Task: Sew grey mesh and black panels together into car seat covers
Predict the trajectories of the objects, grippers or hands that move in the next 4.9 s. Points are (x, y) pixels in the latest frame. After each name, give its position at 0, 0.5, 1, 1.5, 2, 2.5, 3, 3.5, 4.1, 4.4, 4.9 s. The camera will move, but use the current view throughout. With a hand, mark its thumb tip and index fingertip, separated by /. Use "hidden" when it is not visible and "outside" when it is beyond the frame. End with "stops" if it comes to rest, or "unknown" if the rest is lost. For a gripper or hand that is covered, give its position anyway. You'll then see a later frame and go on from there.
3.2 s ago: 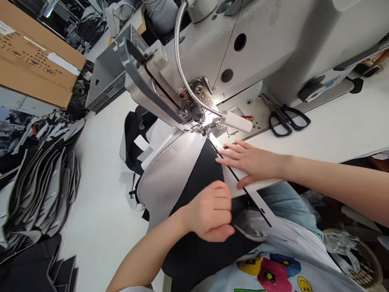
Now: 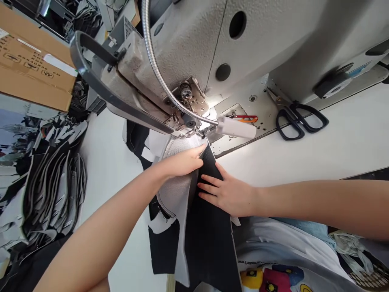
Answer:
grey mesh and black fabric seat cover: (182, 187) (183, 179) (180, 176) (180, 178) (179, 176) (179, 173) (182, 177) (184, 180) (176, 185) (172, 191) (168, 200)
left hand: (197, 161)/(207, 142) (199, 170)/(201, 144) (203, 159)/(206, 141) unknown
right hand: (216, 202)/(200, 195) (227, 213)/(205, 195) (220, 192)/(206, 188) (218, 188)/(206, 186) (220, 192)/(207, 186) (223, 195)/(207, 187) (224, 193)/(208, 188) (223, 203)/(214, 198) (222, 237)/(207, 227) (225, 242)/(210, 231) (216, 255)/(204, 246)

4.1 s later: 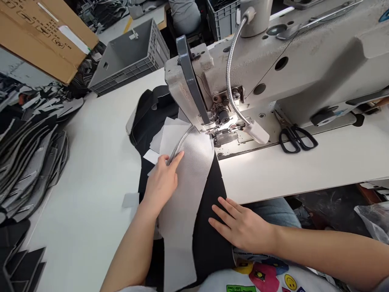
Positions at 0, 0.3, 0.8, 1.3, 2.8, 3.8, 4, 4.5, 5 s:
grey mesh and black fabric seat cover: (185, 174) (183, 178) (176, 187) (174, 188) (194, 175) (193, 174) (191, 177) (195, 184) (192, 182)
left hand: (172, 170)/(181, 152) (205, 160)/(210, 150) (198, 169)/(197, 156) (195, 164)/(194, 154) (195, 148)/(186, 154) (194, 145)/(186, 149) (189, 145)/(186, 147) (194, 73)/(195, 97) (163, 66)/(177, 89)
right hand: (223, 228)/(209, 219) (225, 233)/(212, 222) (217, 244)/(204, 236) (205, 180)/(198, 174) (215, 152)/(214, 144) (229, 154)/(226, 156) (230, 157)/(229, 161) (229, 158)/(229, 162) (223, 147)/(219, 120)

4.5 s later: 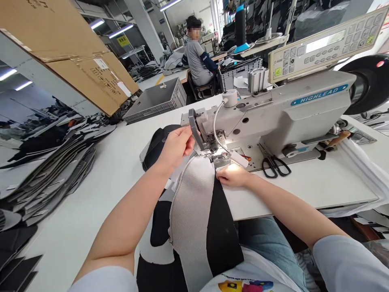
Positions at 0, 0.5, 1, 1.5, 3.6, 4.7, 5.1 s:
grey mesh and black fabric seat cover: (191, 199) (189, 196) (189, 196) (189, 196) (189, 196) (188, 190) (190, 191)
left hand: (196, 124)/(196, 135) (181, 122)/(186, 131) (188, 142)/(178, 156) (203, 253)/(193, 258) unknown
right hand: (222, 178)/(221, 181) (215, 167)/(213, 148) (206, 168)/(215, 140) (207, 168)/(216, 141) (225, 186)/(223, 189) (225, 179)/(222, 183) (221, 179)/(219, 182)

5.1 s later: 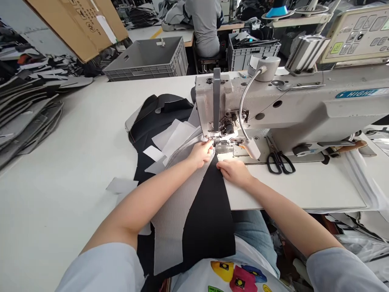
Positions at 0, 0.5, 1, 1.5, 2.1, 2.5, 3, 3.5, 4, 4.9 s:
grey mesh and black fabric seat cover: (185, 174) (183, 171) (182, 170) (180, 172) (181, 171) (183, 169) (183, 171) (184, 170) (182, 172) (183, 165)
red-handled thread snips: (243, 147) (243, 147) (232, 153) (219, 161) (218, 156) (223, 163) (219, 161) stops
left hand: (213, 139)/(211, 148) (219, 161)/(221, 157) (208, 152)/(210, 156) (208, 151)/(209, 154) (207, 150)/(208, 154) (207, 142)/(205, 148) (208, 142)/(208, 144) (209, 141)/(208, 142) (211, 148)/(213, 146) (206, 147)/(207, 151)
right hand: (223, 167)/(219, 170) (238, 168)/(237, 175) unknown

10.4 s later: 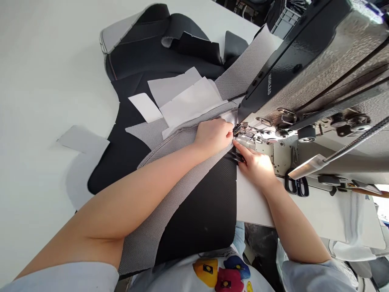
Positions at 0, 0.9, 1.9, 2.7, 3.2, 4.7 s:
red-handled thread snips: (239, 157) (239, 157) (239, 157) (239, 157) (239, 157) (249, 157)
left hand: (227, 131)/(225, 137) (227, 131)/(225, 138) (227, 131)/(225, 138) (233, 131)/(228, 140) (232, 140)/(228, 149) (234, 135)/(233, 141)
right hand: (244, 160)/(234, 142) (244, 160)/(234, 142) (244, 160)/(234, 142) (243, 159)/(232, 143) (243, 159)/(231, 143) (251, 141)/(238, 151)

